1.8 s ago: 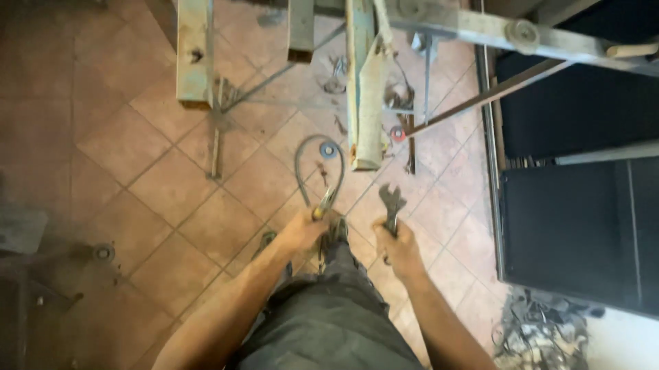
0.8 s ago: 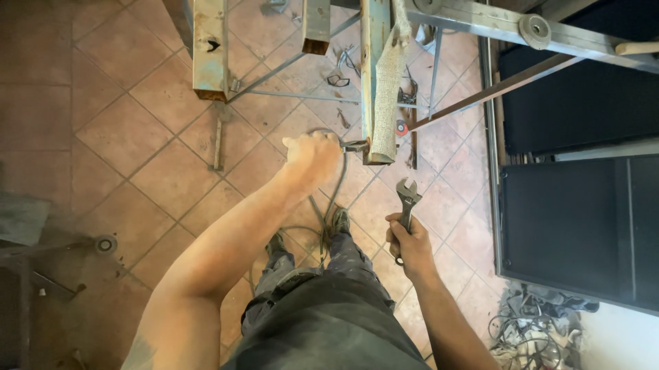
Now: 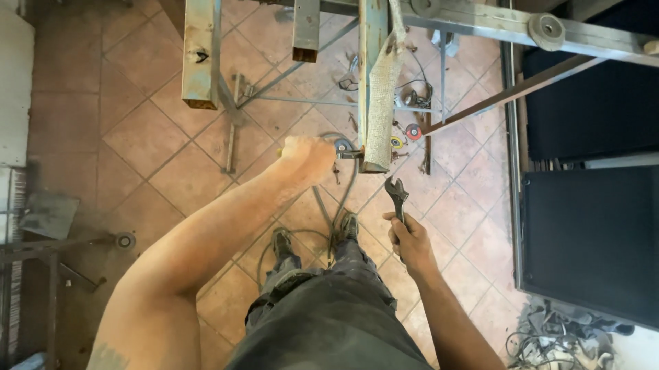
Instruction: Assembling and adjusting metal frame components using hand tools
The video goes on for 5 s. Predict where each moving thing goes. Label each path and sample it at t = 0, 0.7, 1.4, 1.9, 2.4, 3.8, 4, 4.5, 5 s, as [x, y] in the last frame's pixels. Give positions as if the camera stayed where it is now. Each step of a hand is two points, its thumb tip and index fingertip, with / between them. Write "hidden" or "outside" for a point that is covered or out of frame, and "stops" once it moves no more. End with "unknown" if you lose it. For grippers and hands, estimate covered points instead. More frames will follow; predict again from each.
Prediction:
adjustable wrench: [399, 209] [399, 187] [408, 188] [416, 196] [417, 187] [417, 189] [419, 182] [418, 183] [413, 181]
rusty bolt with nut: [361, 154] [393, 157] [393, 155] [395, 155] [389, 156] [394, 155] stops
left hand: [323, 161]/[319, 161] [322, 155]/[317, 157] [323, 151]/[318, 159] [325, 150]/[319, 161] [321, 156]/[314, 163] [326, 150]/[320, 156] stops
right hand: [397, 220]/[387, 218] [401, 195]/[394, 185] [406, 181]/[397, 194] [415, 184]/[404, 186] [423, 175]/[404, 191] [426, 178]/[403, 191] [424, 179]/[402, 196] [425, 179]/[402, 194] [418, 183]/[398, 195]

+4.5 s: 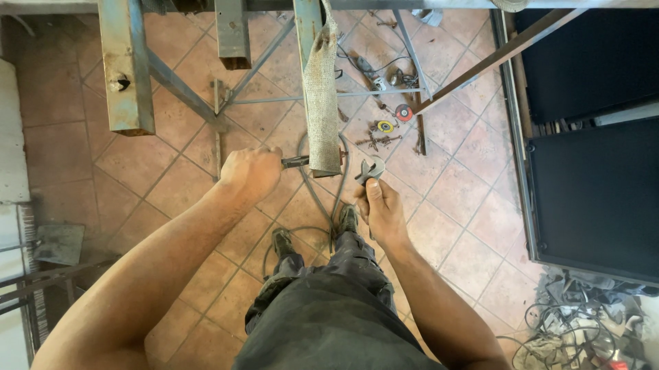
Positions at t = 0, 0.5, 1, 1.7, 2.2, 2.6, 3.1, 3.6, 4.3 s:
adjustable wrench: [369, 183] [365, 181] [353, 177] [347, 171] [345, 168] [345, 167] [345, 165] [352, 181] [333, 149]
left hand: [273, 158]/[270, 169] [274, 157]/[270, 169] [274, 159]/[269, 167] [273, 160]/[272, 166] [272, 158]/[271, 166] [272, 158]/[275, 164] [277, 155]/[277, 164] [274, 164]/[270, 174] [264, 171]/[267, 164]
right hand: [374, 179]/[355, 196] [370, 183]/[353, 197] [354, 191]/[351, 179] [347, 183]/[350, 176] [346, 178]/[354, 178] [347, 177]/[353, 175] [344, 177]/[352, 174] [345, 199]/[343, 198] [330, 120]/[324, 110]

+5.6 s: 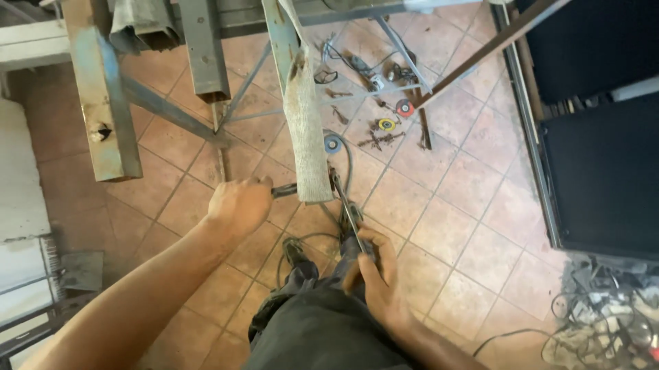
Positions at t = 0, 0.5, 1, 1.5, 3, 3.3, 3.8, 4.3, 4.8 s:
adjustable wrench: [350, 216] [332, 152] [322, 149] [354, 226] [351, 226] [358, 219] [345, 143] [338, 198] [358, 214]
yellow-handled pliers: [280, 191] [281, 191] [288, 186] [288, 190] [294, 186] stops
rusty bolt with nut: [333, 180] [335, 180] [339, 183] [344, 186] [343, 183] [350, 183] stops
left hand: [252, 197]/[260, 196] [261, 199]/[263, 192] [263, 193]/[267, 195] [265, 195]/[270, 193] [274, 186]/[276, 192] [272, 196]/[273, 204] [275, 193]/[276, 191] [278, 190]/[278, 192] [275, 197]/[277, 199]
right hand: [361, 253]/[360, 236] [328, 127]/[320, 127] [316, 144]/[307, 129] [357, 255]/[349, 250] [353, 262]/[346, 252] [360, 248]/[359, 224] [340, 129]/[335, 121] [324, 185]/[320, 181] [357, 246]/[354, 228]

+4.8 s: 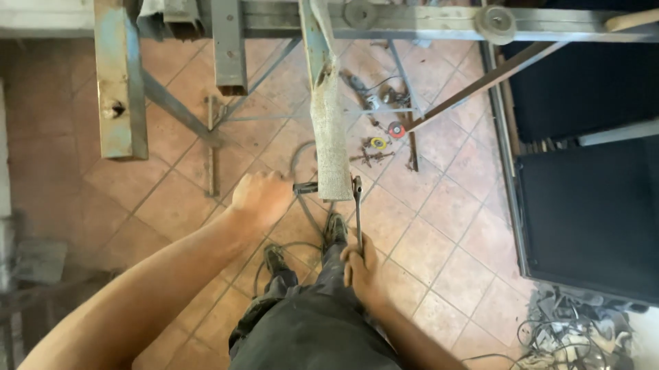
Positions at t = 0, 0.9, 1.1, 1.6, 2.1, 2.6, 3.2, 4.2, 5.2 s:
adjustable wrench: [358, 218] [370, 214] [368, 218] [329, 164] [356, 146] [355, 150] [367, 218] [361, 211] [358, 196]
beige woven strap: [329, 123] [329, 123] [329, 123] [328, 106] [334, 112] [330, 114] [330, 124] stops
rusty bolt with nut: [355, 186] [340, 180] [340, 177] [337, 179] [335, 177] [334, 180] [356, 181] [358, 181] [351, 189]
left hand: [280, 193]/[280, 195] [284, 184]/[288, 181] [285, 185]/[290, 186] [287, 183]/[290, 184] [283, 181]/[285, 184] [293, 186]/[291, 188] [289, 195]/[282, 199] [288, 190]/[281, 195] [287, 196]/[277, 194]
right hand: [354, 249]/[352, 231] [360, 243]/[355, 236] [360, 248]/[356, 241] [332, 181]/[344, 175] [347, 174]/[354, 181] [347, 177]/[353, 185] [361, 236]/[362, 244] [359, 238]/[355, 242] [350, 194]/[353, 210]

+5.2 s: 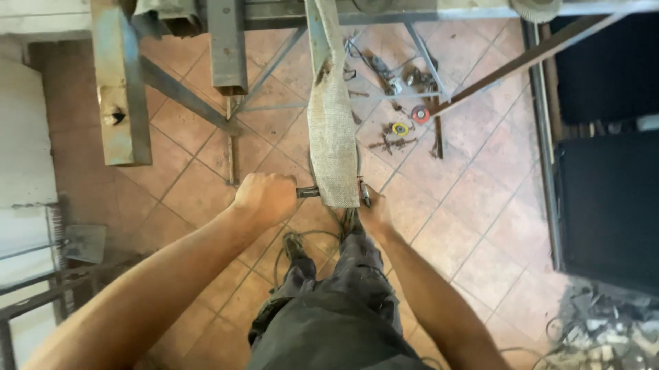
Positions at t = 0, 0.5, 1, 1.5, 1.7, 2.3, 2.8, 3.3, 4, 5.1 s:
adjustable wrench: [366, 195] [365, 150] [363, 185] [361, 225] [362, 231] [363, 117] [414, 225] [313, 232] [394, 146] [380, 150]
yellow-handled pliers: [303, 192] [300, 194] [304, 195] [304, 197] [304, 196] [291, 225] [289, 219] [290, 229] [299, 201] [303, 195]
beige woven strap: [332, 123] [332, 123] [332, 123] [332, 123] [332, 123] [332, 123] [332, 123] [330, 125] [352, 113] [336, 113]
rusty bolt with nut: [360, 186] [356, 185] [358, 187] [359, 189] [359, 189] [357, 181] [357, 181] [357, 181] [357, 181] [343, 176]
left hand: [288, 200]/[279, 196] [291, 203]/[281, 203] [284, 199]/[282, 204] [282, 194]/[281, 205] [284, 195]/[283, 204] [286, 198]/[283, 200] [297, 235]/[292, 228] [300, 243]/[297, 233] [286, 210]/[287, 201] [299, 210]/[287, 201]
right hand: [358, 193]/[360, 211] [373, 131]/[360, 110] [360, 213]/[341, 205] [351, 273]/[368, 236] [352, 259]/[355, 235] [356, 105]/[355, 100] [379, 210]/[381, 208] [320, 207]/[337, 189] [373, 181]/[374, 186] [369, 186]/[365, 192]

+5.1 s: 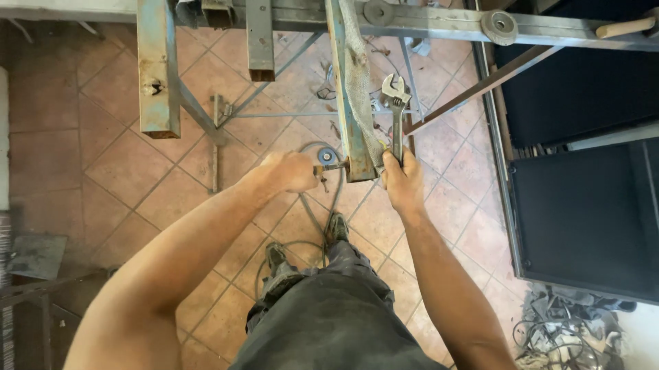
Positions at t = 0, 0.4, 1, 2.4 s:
adjustable wrench: [397, 121] [410, 199] [382, 195] [384, 181]
rusty bolt with nut: [347, 163] [365, 168] [364, 170] [370, 163]
left hand: [319, 181]/[304, 176] [317, 181]/[299, 183] [305, 181]/[295, 178] [307, 173]/[301, 176]
right hand: [387, 153]/[383, 160] [401, 217]/[394, 213] [382, 219]/[374, 222] [379, 198]/[378, 208]

